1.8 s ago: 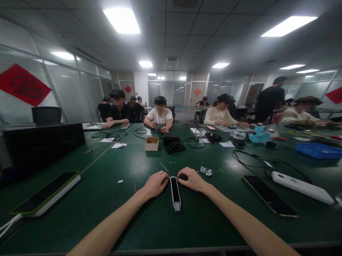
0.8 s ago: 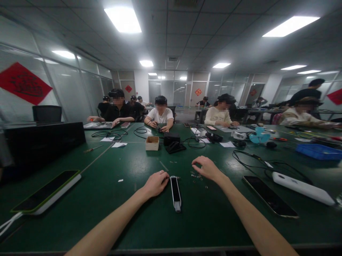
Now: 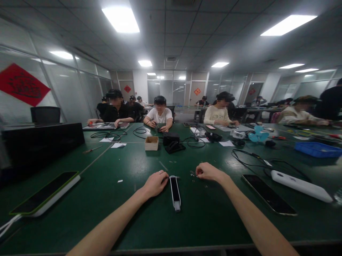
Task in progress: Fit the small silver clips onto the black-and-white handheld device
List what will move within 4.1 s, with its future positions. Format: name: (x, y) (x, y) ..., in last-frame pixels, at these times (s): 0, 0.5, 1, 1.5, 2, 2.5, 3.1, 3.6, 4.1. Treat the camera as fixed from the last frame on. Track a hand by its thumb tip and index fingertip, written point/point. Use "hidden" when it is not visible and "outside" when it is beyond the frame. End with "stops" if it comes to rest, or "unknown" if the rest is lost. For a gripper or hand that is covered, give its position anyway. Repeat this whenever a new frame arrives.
small silver clip: (197, 176) (196, 178) (186, 175) (179, 177) (178, 177) (178, 177) hidden hidden hidden
right hand: (200, 176)/(198, 177) (197, 179)/(199, 181) (188, 176)/(187, 176) (181, 179)/(179, 177) (180, 180)/(178, 176) (181, 180)/(178, 174) (201, 171)/(200, 172) (201, 176)/(202, 177) (201, 177)/(202, 178)

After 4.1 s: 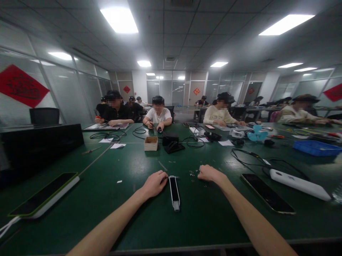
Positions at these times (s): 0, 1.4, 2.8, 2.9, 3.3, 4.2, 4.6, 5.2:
small silver clip: (198, 176) (178, 177) stops
right hand: (200, 177)/(201, 177) (179, 179)/(178, 178) stops

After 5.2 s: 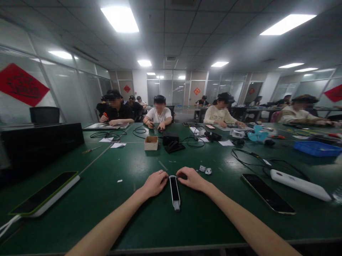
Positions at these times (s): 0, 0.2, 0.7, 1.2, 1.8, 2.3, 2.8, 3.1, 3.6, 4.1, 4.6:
small silver clip: hidden hidden hidden hidden (198, 174) (190, 173) (173, 178) (172, 178) (165, 178) stops
right hand: (179, 179)/(177, 177) (179, 179)/(177, 177) (178, 179)/(176, 177) (203, 169)/(201, 170) (200, 174)/(201, 176) (192, 173)/(193, 174) (174, 179)/(175, 182) (173, 180)/(174, 182) (182, 178)/(181, 178) (181, 179)/(180, 180) (181, 179)/(179, 180)

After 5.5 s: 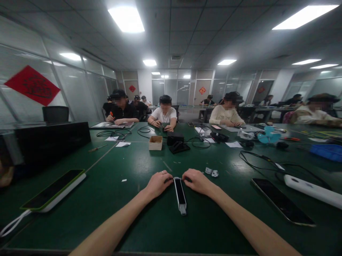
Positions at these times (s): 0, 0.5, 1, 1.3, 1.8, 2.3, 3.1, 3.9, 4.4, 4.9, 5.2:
small silver clip: hidden hidden hidden (199, 177) (200, 180) (194, 180) (195, 182) (176, 178) (167, 176) (171, 178) (171, 179)
right hand: (186, 180)/(183, 181) (204, 169)/(203, 169) (202, 173)/(201, 174) (201, 178)/(200, 178) (201, 180)/(202, 182) (196, 181)/(196, 182) (197, 184)/(199, 186) (180, 179)/(177, 179) (185, 177)/(184, 176) (184, 180)/(183, 181) (184, 180)/(183, 181)

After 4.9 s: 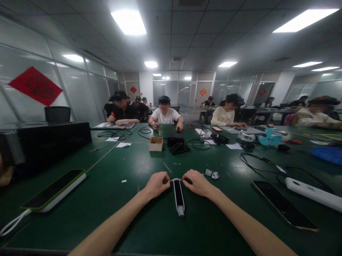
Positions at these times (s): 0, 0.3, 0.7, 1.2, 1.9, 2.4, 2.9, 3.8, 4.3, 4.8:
small silver clip: hidden hidden hidden hidden (206, 184) (203, 181) (183, 177) (184, 178) stops
left hand: (168, 182)/(169, 183) (169, 182)/(169, 183) (171, 183)/(171, 180) (173, 183)/(173, 181) (170, 182)/(173, 178) (170, 183)/(173, 178) (174, 181)/(174, 179) (168, 181)/(170, 179) stops
right hand: (184, 182)/(183, 182) (184, 182)/(183, 182) (184, 182)/(183, 183) (185, 181)/(184, 182) (211, 184)/(207, 185) (207, 182)/(205, 182) (183, 177)/(183, 176) (185, 178)/(184, 178) (184, 182)/(184, 182) (184, 181)/(184, 183)

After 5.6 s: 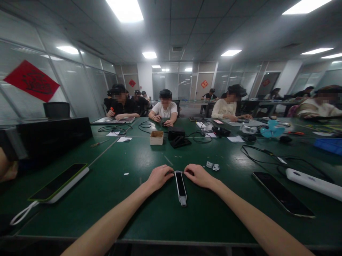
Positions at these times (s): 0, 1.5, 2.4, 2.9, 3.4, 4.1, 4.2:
right hand: (185, 173)/(184, 174) (201, 162)/(201, 164) (215, 182)/(216, 180) (215, 184)/(215, 181) (213, 183)/(210, 179) (213, 177)/(208, 174) (211, 175)/(207, 172)

